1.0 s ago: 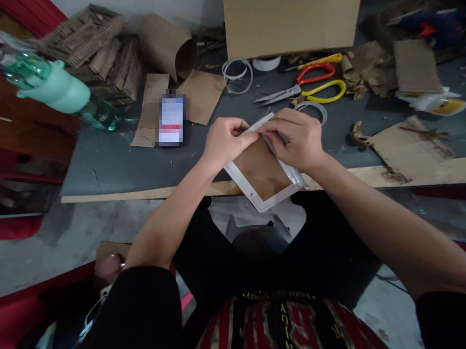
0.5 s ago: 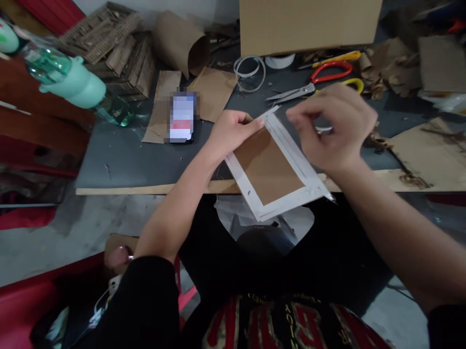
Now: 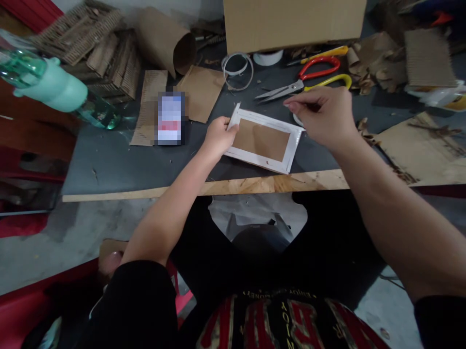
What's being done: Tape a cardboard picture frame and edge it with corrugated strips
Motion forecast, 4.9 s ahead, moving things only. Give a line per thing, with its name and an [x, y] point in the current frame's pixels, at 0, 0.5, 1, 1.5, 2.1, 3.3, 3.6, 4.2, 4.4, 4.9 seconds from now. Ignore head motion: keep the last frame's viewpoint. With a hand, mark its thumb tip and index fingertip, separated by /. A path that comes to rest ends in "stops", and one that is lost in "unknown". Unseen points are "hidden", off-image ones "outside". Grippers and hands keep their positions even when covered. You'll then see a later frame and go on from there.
white-taped cardboard picture frame: [263, 141] [267, 146] [267, 146] [267, 146] [267, 146] [256, 133] stops
short piece of white tape: [259, 109] [253, 106] [252, 111] [256, 121] [258, 143] [271, 148] stops
left hand: [236, 127]/[237, 128] [258, 126]/[255, 107] [265, 111]/[261, 128] [265, 132]/[254, 141] [256, 148]/[252, 150] [240, 142]/[251, 140] [250, 147]/[261, 144] [251, 152]/[262, 145] [250, 152]/[261, 145] [253, 155]/[264, 151]
right hand: [282, 103]/[279, 106] [276, 109]/[254, 111] [276, 106]/[237, 110] unknown

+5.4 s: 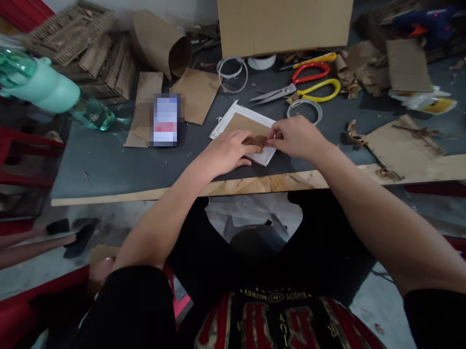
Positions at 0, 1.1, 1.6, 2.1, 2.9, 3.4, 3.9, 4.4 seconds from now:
white-taped cardboard picture frame: [246, 132] [271, 159] [270, 150] stops
thin roll of white tape: [304, 112] [271, 110] [271, 116] [271, 107] [266, 115] [269, 113] [268, 117] [291, 120]
left hand: [248, 158]/[261, 152] [249, 167]/[260, 141] [250, 138]/[257, 117] [254, 139]/[262, 119] [254, 139]/[257, 127] [252, 138]/[259, 120] [251, 130]/[254, 123] [243, 124]/[244, 130]
right hand: [265, 142]/[268, 142] [282, 119]/[276, 118] [269, 128]/[271, 126] [265, 125]/[263, 123] [260, 133]/[258, 129] [261, 131]/[258, 126] [259, 133]/[257, 128] [267, 122]/[284, 134]

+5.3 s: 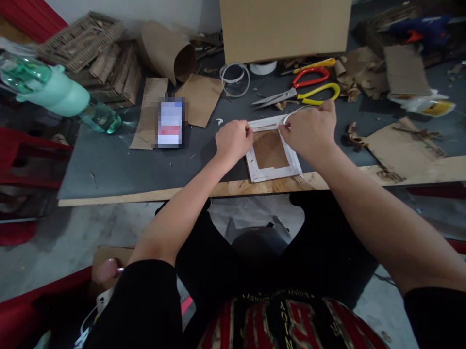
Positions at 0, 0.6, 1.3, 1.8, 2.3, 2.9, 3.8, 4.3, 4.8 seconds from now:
white-taped cardboard picture frame: [270, 149] [270, 149] [270, 149] [270, 149] [270, 149] [270, 149] [270, 155] [269, 159] [269, 159]
thin roll of white tape: [297, 118] [283, 122] [283, 117] [322, 108] [330, 122] stops
medium strip of white tape: [265, 127] hidden hidden [278, 117] [258, 100] [279, 98] [265, 122] [259, 132] [261, 134]
left hand: [248, 130]/[248, 136] [262, 126]/[273, 109] [264, 125]/[264, 131] [269, 127]/[274, 125] [230, 115]/[260, 89] [253, 131]/[256, 104] [251, 163]/[248, 143] [239, 137]/[239, 134] [243, 139]/[246, 141]
right hand: [280, 125]/[291, 132] [270, 121]/[275, 134] [271, 125]/[278, 135] [310, 104]/[309, 112] [252, 122]/[254, 127] [293, 87]/[303, 97] [267, 122]/[280, 125] [266, 130]/[279, 133] [269, 136]/[277, 137]

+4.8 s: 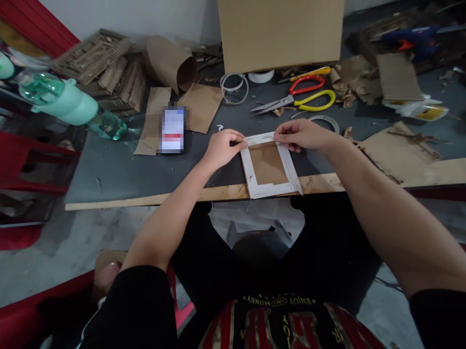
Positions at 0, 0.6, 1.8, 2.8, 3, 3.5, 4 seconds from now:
right hand: [268, 141]/[275, 142] [270, 138]/[274, 143] [272, 138]/[275, 142] [272, 139]/[277, 144] [273, 138]/[284, 142] [278, 138]/[286, 139] [277, 137]/[282, 142]

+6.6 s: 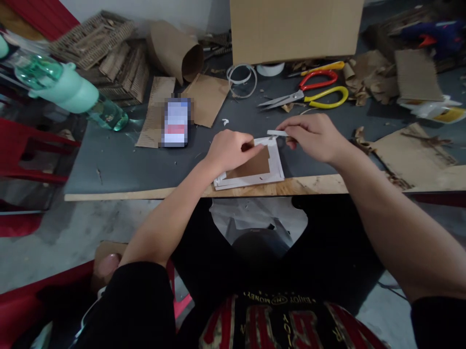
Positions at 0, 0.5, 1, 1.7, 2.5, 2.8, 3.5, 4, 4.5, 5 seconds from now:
white-taped cardboard picture frame: [248, 163] [237, 170] [247, 177] [254, 156] [258, 141] stops
thin roll of white tape: [284, 133] [276, 137] [283, 117] [280, 119] [271, 121] [271, 129] [272, 130] [300, 108] [295, 115] [294, 107]
left hand: [260, 144]/[248, 154] [257, 137]/[256, 139] [246, 205]/[251, 147] [253, 185]/[268, 136] [240, 124]/[238, 123] [250, 127]/[252, 125] [258, 138]/[262, 142] [241, 122]/[240, 124] [244, 129]/[240, 88] [239, 133]/[242, 124]
right hand: [285, 131]/[273, 139] [269, 141]/[262, 142] [282, 130]/[271, 128] [281, 130]/[271, 129] [269, 135]/[262, 133] [262, 139]/[259, 141] [266, 143]/[262, 146] [285, 118]/[293, 129] [279, 124]/[284, 135] [283, 119]/[284, 128]

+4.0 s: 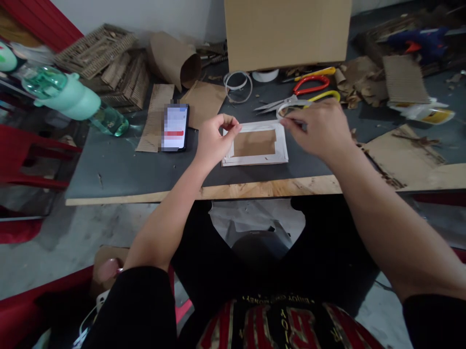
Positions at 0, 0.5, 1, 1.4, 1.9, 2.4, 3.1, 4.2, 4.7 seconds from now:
thin roll of white tape: [293, 112] [288, 119] [288, 111] [289, 113] [292, 119] [292, 119] [274, 127] [312, 114] [312, 116]
long strip of white tape: [259, 124] [263, 120] [256, 127] [257, 124] [258, 127] [254, 129] hidden [262, 118] [247, 109]
left hand: [238, 126]/[237, 128] [241, 132]/[235, 94] [236, 136]/[238, 128] [241, 137]/[242, 129] [237, 131]/[238, 131] [230, 129]/[229, 119] [255, 136]/[256, 139] [253, 125]/[256, 126] [235, 109]/[246, 101]
right hand: [279, 122]/[288, 132] [274, 128]/[279, 138] [278, 122]/[280, 131] [280, 122]/[280, 131] [281, 123]/[284, 131] [277, 125]/[280, 138] [260, 133]/[259, 145] [300, 112]/[298, 122] [255, 126]/[259, 131]

